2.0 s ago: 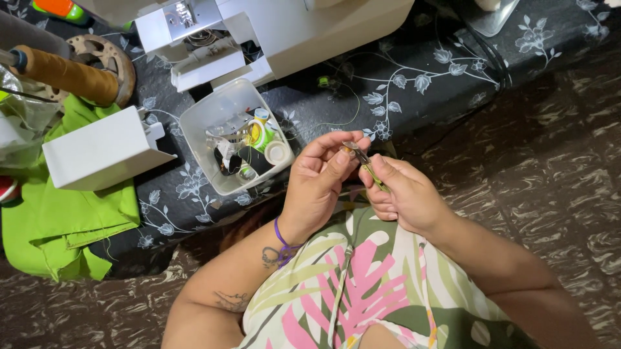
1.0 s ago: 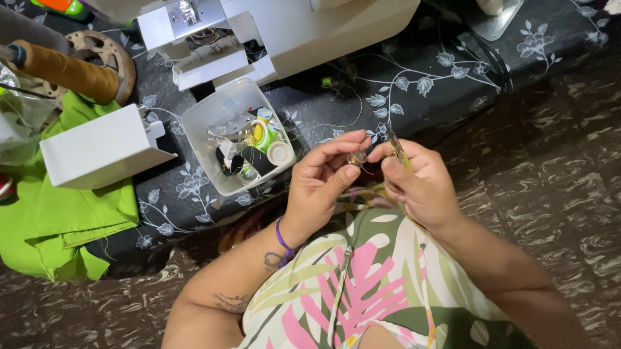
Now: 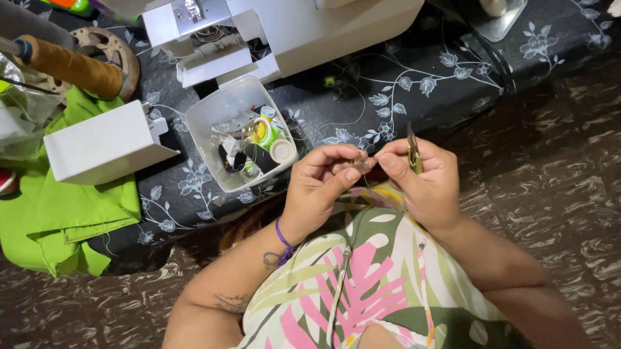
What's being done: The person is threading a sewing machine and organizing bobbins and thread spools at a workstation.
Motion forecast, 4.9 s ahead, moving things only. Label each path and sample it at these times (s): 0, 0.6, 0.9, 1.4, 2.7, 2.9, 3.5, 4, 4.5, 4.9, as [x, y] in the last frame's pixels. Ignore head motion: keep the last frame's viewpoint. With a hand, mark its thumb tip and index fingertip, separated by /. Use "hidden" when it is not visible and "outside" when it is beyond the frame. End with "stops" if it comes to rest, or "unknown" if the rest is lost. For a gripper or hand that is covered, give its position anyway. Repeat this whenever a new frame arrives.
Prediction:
yellow-handled thread snips: [414, 154] [397, 188] [410, 186] hidden hidden hidden [393, 178] [393, 177] [384, 174] [384, 173]
clear bobbin with brown thread: [364, 164] [357, 160] [353, 159] [360, 165] [357, 165] [354, 159] [350, 158] [348, 159] [351, 163] [353, 161]
left hand: [358, 171]/[357, 152] [355, 168]/[351, 151] [350, 169]/[348, 151] [357, 173]/[353, 155] [357, 171]/[352, 156] [349, 167]/[346, 150] [345, 167]/[338, 151] [341, 165]/[344, 143] [346, 170]/[349, 147] [349, 168]/[352, 145]
right hand: [380, 152]/[380, 152] [367, 178]/[367, 179] [395, 200]/[382, 182] [387, 177]/[386, 204] [384, 174]/[393, 209] [384, 175]/[391, 206] [365, 166]/[367, 170] [379, 184]/[390, 166] [372, 185]/[382, 169] [374, 181]/[385, 170]

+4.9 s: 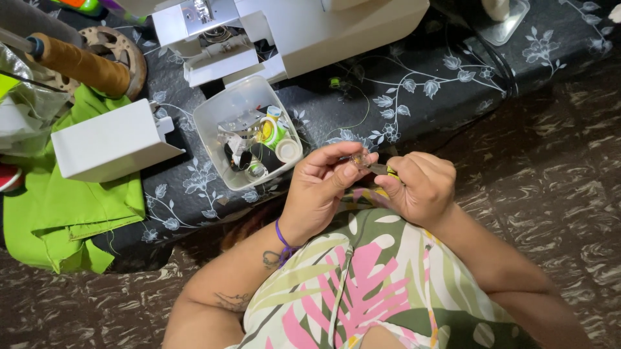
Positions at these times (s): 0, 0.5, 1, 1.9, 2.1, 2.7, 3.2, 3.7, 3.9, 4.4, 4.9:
yellow-handled thread snips: [390, 171] [394, 181] [398, 183] [373, 83] [373, 83] [373, 83] [401, 78] [379, 166] [357, 188] [348, 202] [343, 200]
clear bobbin with brown thread: [359, 160] [363, 169] [362, 182] [343, 177] [341, 182] [322, 189] [311, 182] [312, 186] [314, 189] [315, 197] [316, 204]
left hand: [355, 166]/[358, 144] [361, 179]/[362, 156] [356, 176]/[356, 155] [334, 178]/[322, 165] [330, 182]/[324, 180] [321, 188]/[321, 177] [312, 183]/[311, 173] [313, 188]/[311, 178] [316, 193]/[313, 181] [315, 198]/[312, 190] [309, 206]/[313, 194]
right hand: [379, 179]/[390, 169] [385, 187]/[391, 179] [388, 192]/[392, 174] [348, 190]/[344, 163] [344, 183]/[342, 173] [333, 176]/[329, 167] [407, 95]/[408, 78] [391, 177]/[366, 160] [367, 191]/[340, 171] [342, 213]/[348, 186] [331, 216]/[348, 184]

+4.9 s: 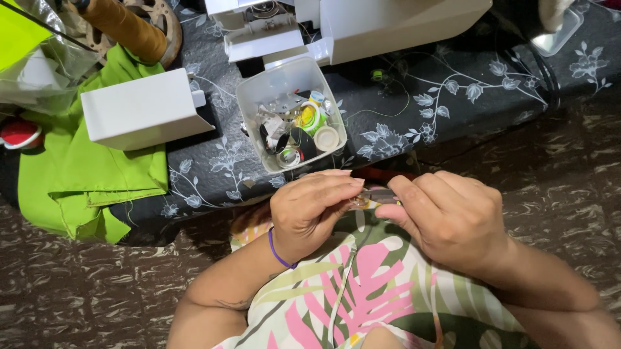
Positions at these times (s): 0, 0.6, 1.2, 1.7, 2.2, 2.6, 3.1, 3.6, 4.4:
right hand: [377, 213]/[394, 182] [383, 219]/[400, 185] [372, 213]/[399, 185] [374, 208]/[398, 194] [380, 213]/[401, 188] [374, 211]/[400, 189] [373, 203]/[404, 202] [379, 208]/[403, 190] [374, 205]/[401, 203]

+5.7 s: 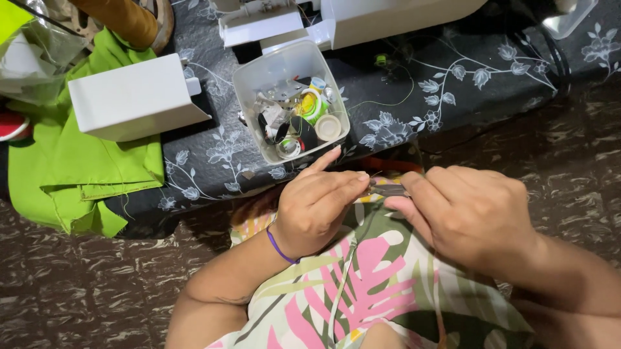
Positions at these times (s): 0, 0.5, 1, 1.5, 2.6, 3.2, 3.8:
right hand: [384, 201]/[414, 191] [380, 196]/[405, 187] [392, 205]/[411, 185] [387, 205]/[414, 191] [389, 203]/[414, 191] [386, 199]/[411, 197] [389, 200]/[398, 189]

